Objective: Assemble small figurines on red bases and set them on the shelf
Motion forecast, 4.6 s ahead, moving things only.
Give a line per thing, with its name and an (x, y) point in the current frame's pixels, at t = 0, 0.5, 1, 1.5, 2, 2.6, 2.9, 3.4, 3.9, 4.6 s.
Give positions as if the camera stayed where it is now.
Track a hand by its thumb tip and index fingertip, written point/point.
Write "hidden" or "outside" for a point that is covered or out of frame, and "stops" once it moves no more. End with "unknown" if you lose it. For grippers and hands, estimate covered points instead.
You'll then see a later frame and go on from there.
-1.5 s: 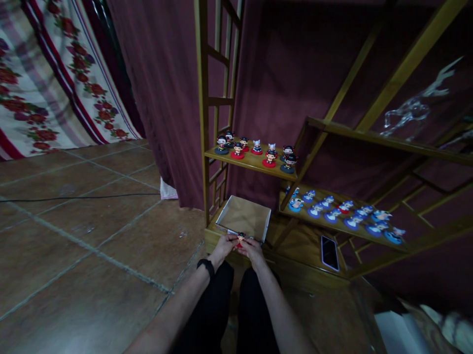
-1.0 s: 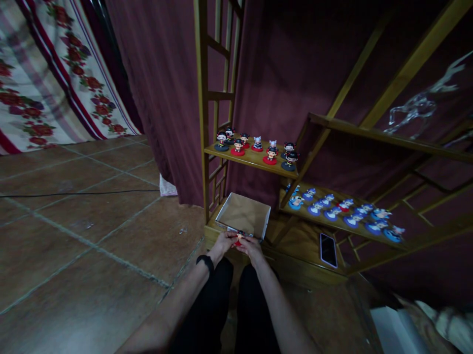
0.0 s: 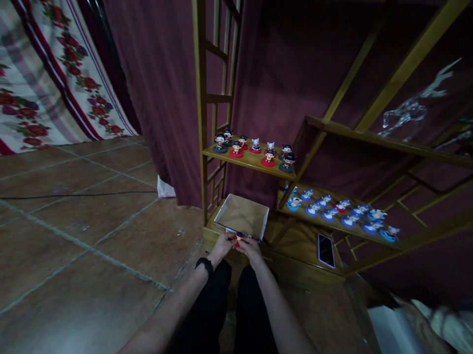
black-haired figurine with red base: (238, 240) (238, 239) (240, 238) (247, 239) (247, 241) (247, 241) (247, 240) (249, 241) (240, 237) (242, 240)
right hand: (238, 240)/(238, 239) (239, 241)/(239, 240) (240, 243)/(241, 239) (243, 244)/(245, 232) (246, 246)/(245, 235) (247, 247)/(245, 235) (247, 247)/(245, 235) (246, 247)/(245, 236) (244, 238)/(242, 235) (241, 240)/(244, 238)

